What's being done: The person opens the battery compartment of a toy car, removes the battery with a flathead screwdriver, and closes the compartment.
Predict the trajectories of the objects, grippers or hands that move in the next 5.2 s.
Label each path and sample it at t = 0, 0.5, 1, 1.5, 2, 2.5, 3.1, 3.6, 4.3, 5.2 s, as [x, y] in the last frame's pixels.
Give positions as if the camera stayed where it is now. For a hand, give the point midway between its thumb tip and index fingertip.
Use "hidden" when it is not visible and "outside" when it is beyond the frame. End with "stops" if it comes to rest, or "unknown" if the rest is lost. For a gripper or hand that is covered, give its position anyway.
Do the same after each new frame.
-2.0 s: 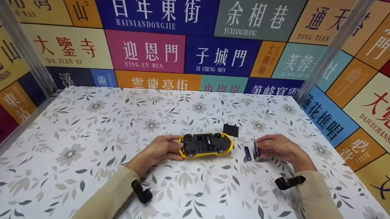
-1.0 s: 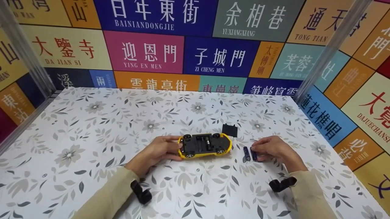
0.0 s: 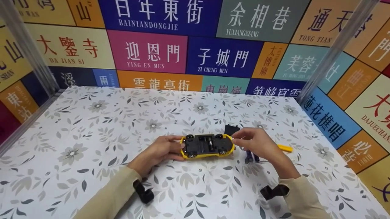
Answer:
black and gold battery: [211, 144] [211, 144] [211, 144] [211, 143] [211, 142] [212, 143] [213, 143] [218, 135] [233, 135] [260, 140]
right hand: [236, 137] [225, 135] [218, 137] [214, 141] [214, 137] [211, 147] [214, 141] [222, 126] [234, 123] [262, 129]

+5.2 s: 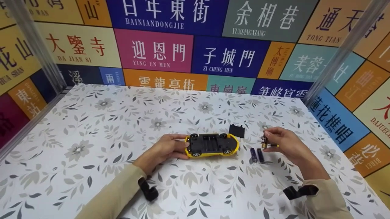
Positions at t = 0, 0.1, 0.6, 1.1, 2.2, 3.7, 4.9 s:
black and gold battery: [264, 141] [266, 141] [268, 146] [269, 153] [267, 156] [274, 156] [276, 157]
right hand: [267, 129] [268, 130] [270, 137] [269, 145] [267, 147] [273, 143] [273, 141]

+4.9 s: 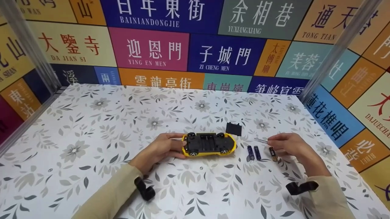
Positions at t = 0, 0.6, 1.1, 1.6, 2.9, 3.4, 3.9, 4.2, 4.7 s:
yellow toy car: [209, 144] [207, 137] [205, 128] [203, 118] [206, 116] [208, 120] [204, 127] [200, 132] [199, 134]
left hand: [190, 137] [187, 131] [185, 125] [184, 118] [192, 125] [197, 131] [192, 123] [191, 124] [193, 127]
right hand: [270, 139] [252, 134] [240, 126] [232, 114] [227, 105] [228, 106] [221, 111] [215, 114] [213, 117]

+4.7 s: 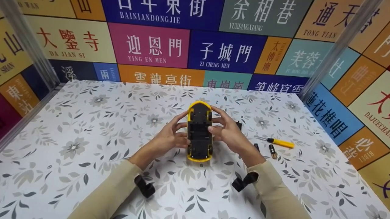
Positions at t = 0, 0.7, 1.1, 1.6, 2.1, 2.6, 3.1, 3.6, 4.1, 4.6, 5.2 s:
black battery cover: [239, 126] [239, 126] [239, 126] [233, 127] [233, 126] [231, 125] [227, 126] [222, 122] [212, 122] [200, 126] [194, 130]
right hand: [213, 114] [222, 111] [232, 115] [237, 116] [239, 120] [238, 119] [234, 120] [232, 114] [222, 112] [210, 116] [205, 120]

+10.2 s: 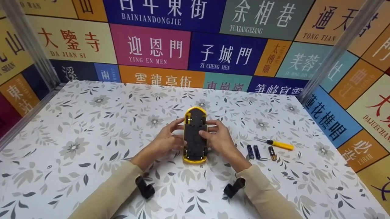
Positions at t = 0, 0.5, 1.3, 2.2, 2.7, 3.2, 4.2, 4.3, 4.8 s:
yellow toy car: [195, 135] [192, 130] [182, 114] stops
black battery cover: [194, 134] [192, 130] [182, 114] [183, 114] [183, 113] [185, 114] hidden hidden hidden
left hand: [189, 128] [185, 125] [175, 110] [176, 106] [176, 107] stops
right hand: [206, 124] [209, 121] [195, 107] [194, 107] [189, 106] [188, 108] [188, 107] [187, 107] [193, 107]

